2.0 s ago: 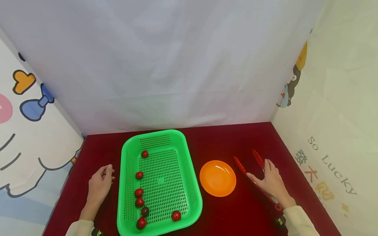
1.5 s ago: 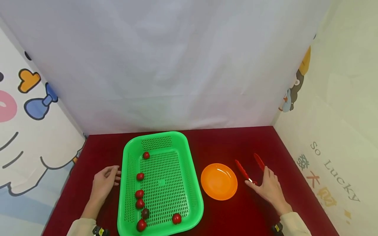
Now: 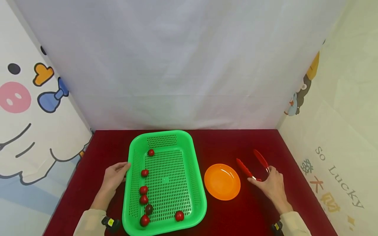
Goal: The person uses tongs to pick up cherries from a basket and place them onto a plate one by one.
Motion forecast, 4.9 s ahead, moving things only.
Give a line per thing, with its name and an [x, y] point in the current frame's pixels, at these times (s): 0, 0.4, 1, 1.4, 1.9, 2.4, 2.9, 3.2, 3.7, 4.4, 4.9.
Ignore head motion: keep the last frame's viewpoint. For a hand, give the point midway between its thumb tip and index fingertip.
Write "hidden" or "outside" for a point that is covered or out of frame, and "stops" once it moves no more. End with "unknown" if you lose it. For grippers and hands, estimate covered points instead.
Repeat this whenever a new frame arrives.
red and steel tongs: [263, 180] [262, 176] [257, 172] [252, 169] [244, 167] [234, 170] [225, 176] [222, 179] [216, 182] [209, 190] [205, 194]
right hand: [253, 170] [250, 166] [245, 163] [239, 162] [230, 161] [219, 165] [210, 173] [206, 177] [200, 183] [195, 192] [193, 196]

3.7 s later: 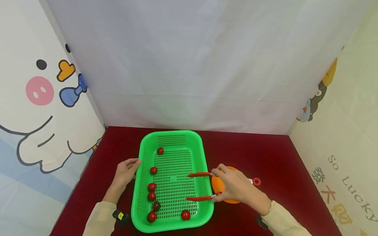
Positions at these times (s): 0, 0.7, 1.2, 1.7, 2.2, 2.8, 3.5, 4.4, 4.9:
red and steel tongs: [223, 184] [216, 191] [212, 195] [209, 197] [211, 197] [217, 193] [222, 189] [237, 184] [249, 187]
bright red cherry: [186, 215] [186, 215] [186, 215] [186, 215] [185, 212] [185, 203] [187, 189] [203, 171] [217, 168]
right hand: [208, 184] [202, 192] [200, 196] [198, 199] [200, 200] [202, 194] [207, 187] [221, 179] [234, 180]

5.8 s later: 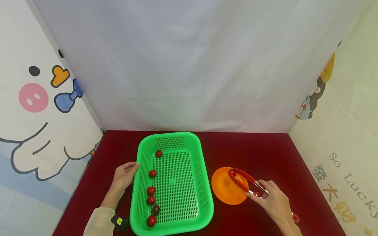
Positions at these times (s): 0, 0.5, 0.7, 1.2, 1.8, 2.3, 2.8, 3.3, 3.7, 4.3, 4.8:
red and steel tongs: [262, 195] [265, 198] [265, 198] [265, 198] [266, 196] [262, 189] [255, 181] [245, 177] [238, 174] [227, 174] [219, 175]
right hand: [246, 185] [248, 187] [249, 188] [248, 188] [249, 184] [245, 179] [238, 174] [229, 170] [222, 169] [212, 171] [204, 173]

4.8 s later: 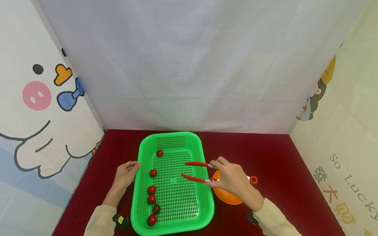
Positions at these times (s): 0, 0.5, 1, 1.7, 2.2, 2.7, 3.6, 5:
red and steel tongs: [220, 174] [211, 176] [203, 181] [194, 186] [189, 191] [186, 196] [187, 197] [205, 186]
dark red cherry: [156, 209] [156, 209] [156, 209] [156, 209] [156, 209] [156, 209] [158, 208] [171, 184]
right hand: [204, 173] [197, 176] [189, 180] [183, 188] [178, 192] [177, 197] [178, 197] [193, 183]

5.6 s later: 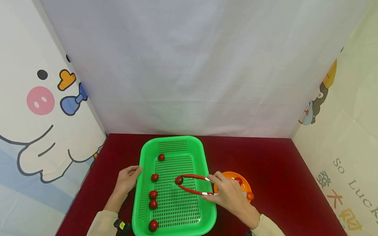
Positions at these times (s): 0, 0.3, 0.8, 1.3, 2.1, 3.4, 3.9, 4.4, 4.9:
red and steel tongs: [213, 187] [218, 187] [225, 186] [234, 187] [248, 192] [263, 196] stops
dark red cherry: [179, 180] [184, 177] [192, 172] [202, 170] [217, 170] [230, 176] [232, 177] stops
right hand: [201, 185] [206, 184] [213, 182] [221, 183] [234, 184] [246, 187] stops

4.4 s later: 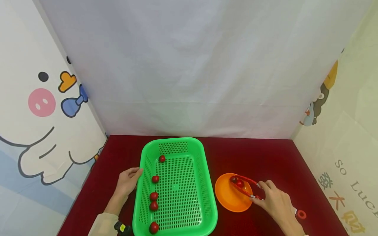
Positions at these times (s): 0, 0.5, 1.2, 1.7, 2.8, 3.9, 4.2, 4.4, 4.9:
red and steel tongs: [266, 196] [266, 196] [264, 190] [257, 185] [232, 181] [209, 189] [204, 192] [202, 195] [196, 202]
right hand: [247, 187] [248, 187] [244, 181] [238, 178] [215, 177] [195, 188] [190, 191] [188, 193] [183, 202]

